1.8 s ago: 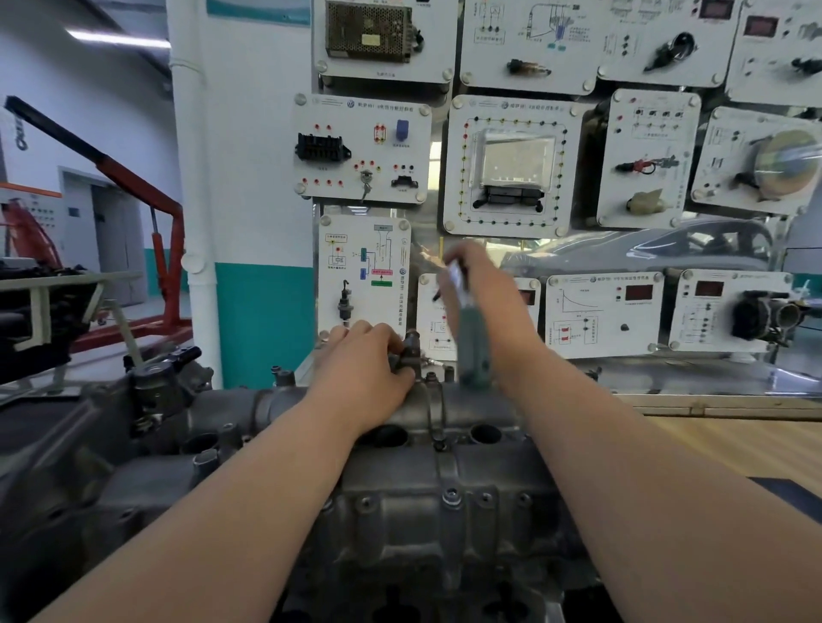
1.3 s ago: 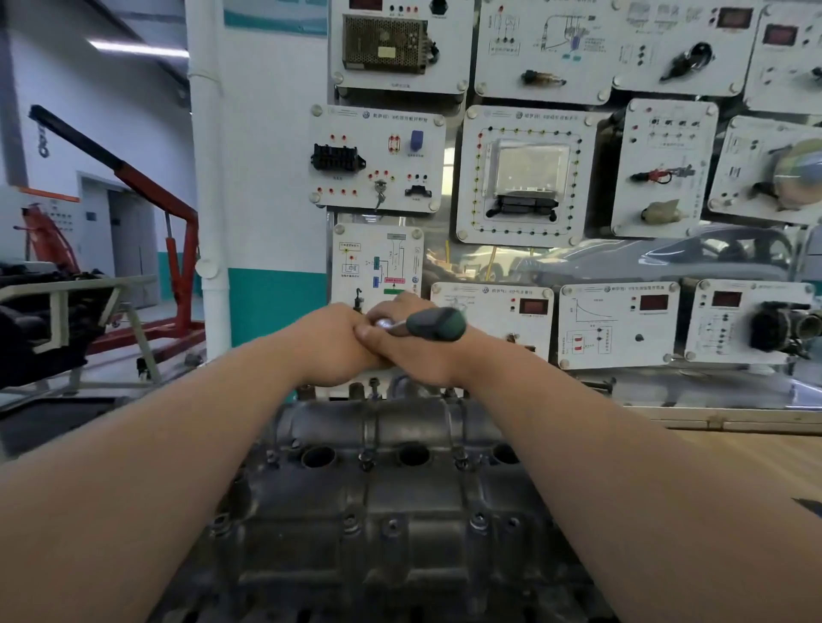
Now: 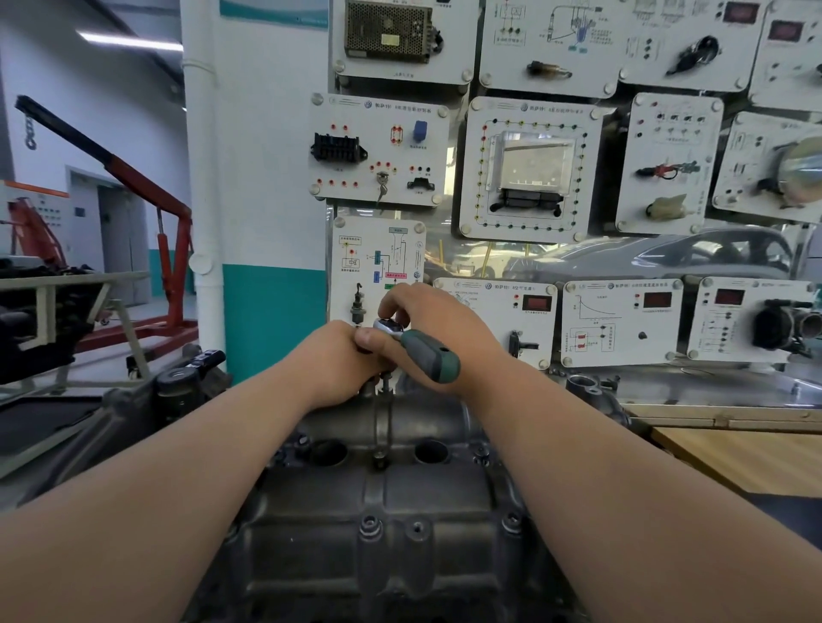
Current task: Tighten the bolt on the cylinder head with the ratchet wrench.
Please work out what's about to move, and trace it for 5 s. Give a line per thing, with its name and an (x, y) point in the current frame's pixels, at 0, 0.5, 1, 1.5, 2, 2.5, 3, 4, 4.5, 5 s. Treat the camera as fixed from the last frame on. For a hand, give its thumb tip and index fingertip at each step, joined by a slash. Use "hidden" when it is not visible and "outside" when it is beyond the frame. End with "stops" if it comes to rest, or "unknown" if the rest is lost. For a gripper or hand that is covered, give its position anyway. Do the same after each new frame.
green-handled ratchet wrench: (417, 347) (374, 352) (376, 349) (433, 334) (377, 364) (425, 337) (430, 329) (438, 315) (419, 325) (451, 315)
left hand: (378, 347)/(364, 370) (367, 361)/(370, 377) (364, 357)/(365, 367) (387, 348)/(369, 377) (356, 354)/(368, 355) (380, 340)/(371, 345) (372, 338)/(375, 360) (381, 334)/(375, 324) (370, 339)/(382, 328) (386, 330)/(377, 297)
right hand: (353, 330)/(379, 321) (366, 340)/(377, 320) (357, 332)/(366, 320) (375, 316)/(388, 294) (340, 337)/(361, 327) (372, 317)/(384, 319) (372, 321)/(402, 329) (397, 304)/(413, 326) (370, 317)/(391, 287) (413, 300)/(423, 347)

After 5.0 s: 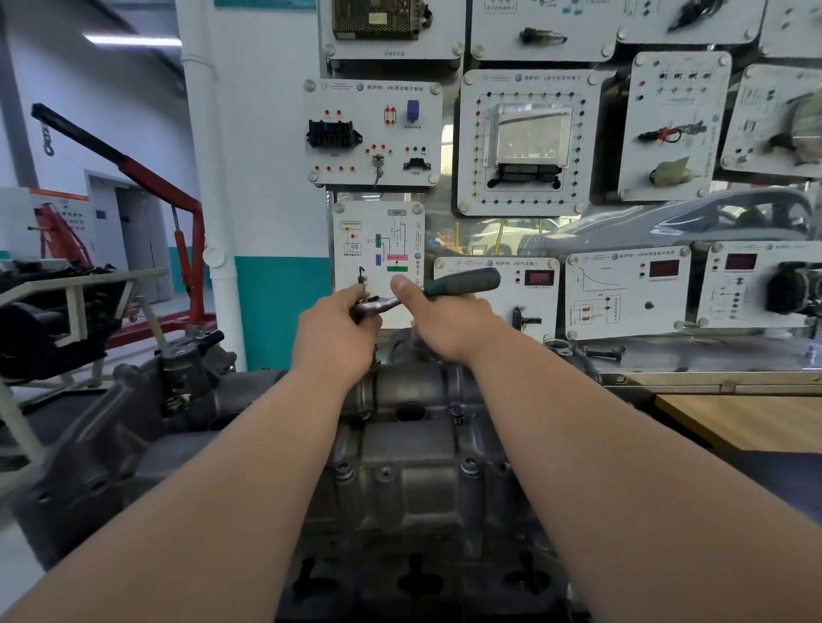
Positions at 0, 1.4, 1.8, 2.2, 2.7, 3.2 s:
green-handled ratchet wrench: (433, 289) (434, 295) (384, 322) (437, 294) (396, 333) (415, 300)
left hand: (371, 306)/(363, 276) (373, 316)/(372, 288) (372, 328)/(368, 293) (375, 313)/(368, 291) (372, 323)/(367, 306) (371, 315)/(374, 328)
right hand: (392, 276)/(409, 321) (373, 300)/(406, 283) (347, 312)/(362, 282) (391, 291)/(412, 331) (371, 339)/(380, 288) (393, 299)/(424, 293)

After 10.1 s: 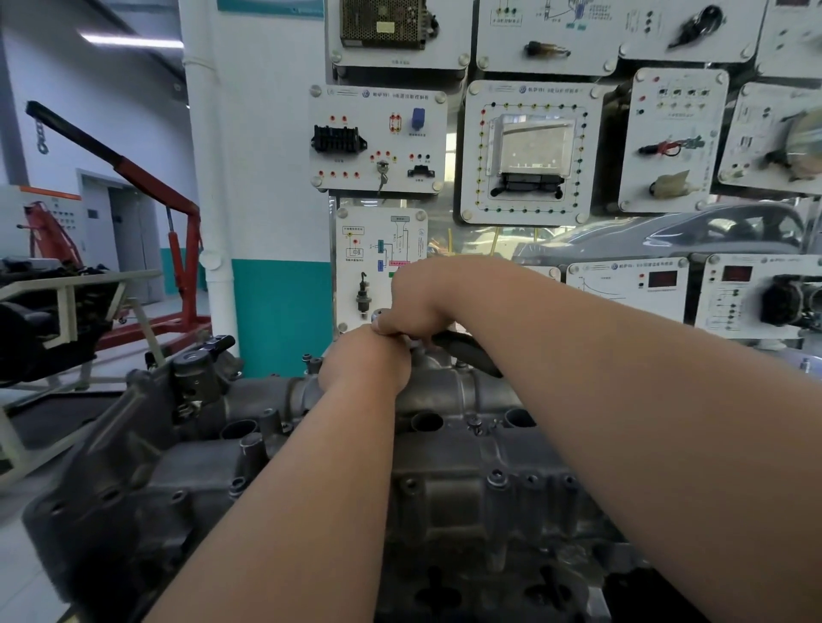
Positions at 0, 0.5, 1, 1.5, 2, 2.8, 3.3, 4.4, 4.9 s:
green-handled ratchet wrench: (452, 343) (385, 318) (373, 328) (378, 322) (378, 323) (381, 320) (379, 323) (377, 327) (436, 351)
right hand: (372, 318)/(414, 328) (385, 315)/(382, 316) (380, 309)/(390, 316) (383, 322)/(403, 321) (385, 327)/(397, 322) (378, 323)/(407, 320) (381, 327)/(390, 320) (375, 324)/(408, 320) (369, 322)/(402, 318)

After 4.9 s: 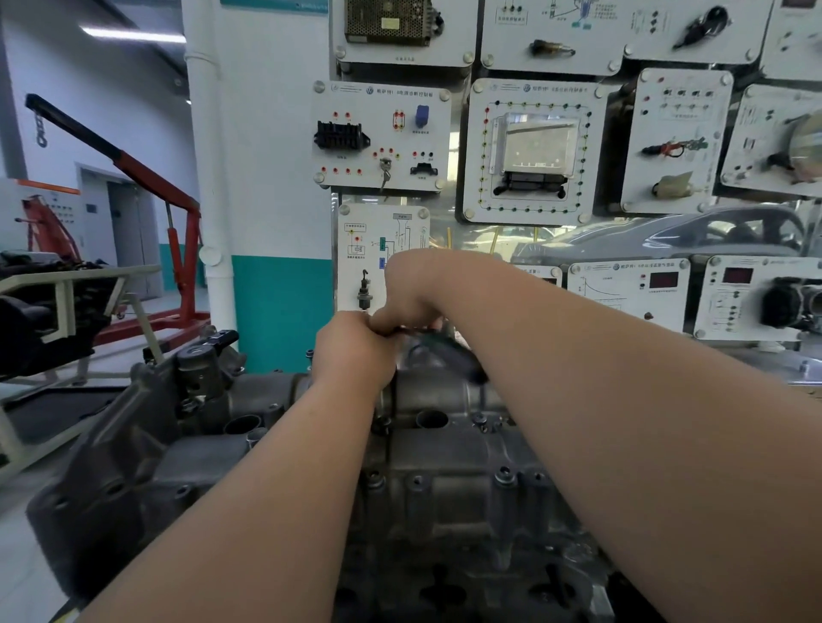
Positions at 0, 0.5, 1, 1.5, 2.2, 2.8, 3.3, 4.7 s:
green-handled ratchet wrench: (441, 348) (414, 359) (406, 360) (397, 359) (384, 320) (377, 324) (375, 321) (437, 367)

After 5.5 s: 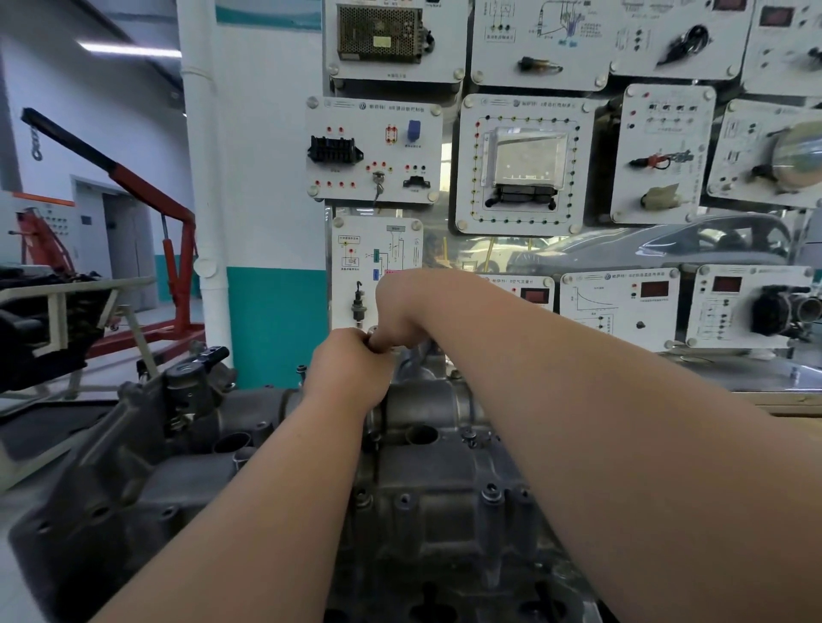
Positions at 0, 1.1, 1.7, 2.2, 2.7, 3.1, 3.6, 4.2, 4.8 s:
green-handled ratchet wrench: (370, 337) (374, 350) (416, 387) (417, 384) (418, 381) (419, 379) (390, 384) (434, 365) (369, 341)
left hand: (382, 352)/(381, 367) (388, 352)/(380, 364) (370, 353)/(367, 365) (375, 351)/(372, 361) (375, 351)/(376, 366) (366, 353)/(370, 365) (360, 351)/(362, 359) (377, 354)/(373, 365) (378, 350)/(371, 368)
right hand: (374, 335)/(402, 328) (376, 327)/(388, 330) (372, 328)/(390, 330) (378, 328)/(390, 332) (376, 326)/(378, 329) (369, 329)/(377, 327) (365, 328)/(390, 335) (373, 330)/(397, 335) (372, 334)/(398, 335)

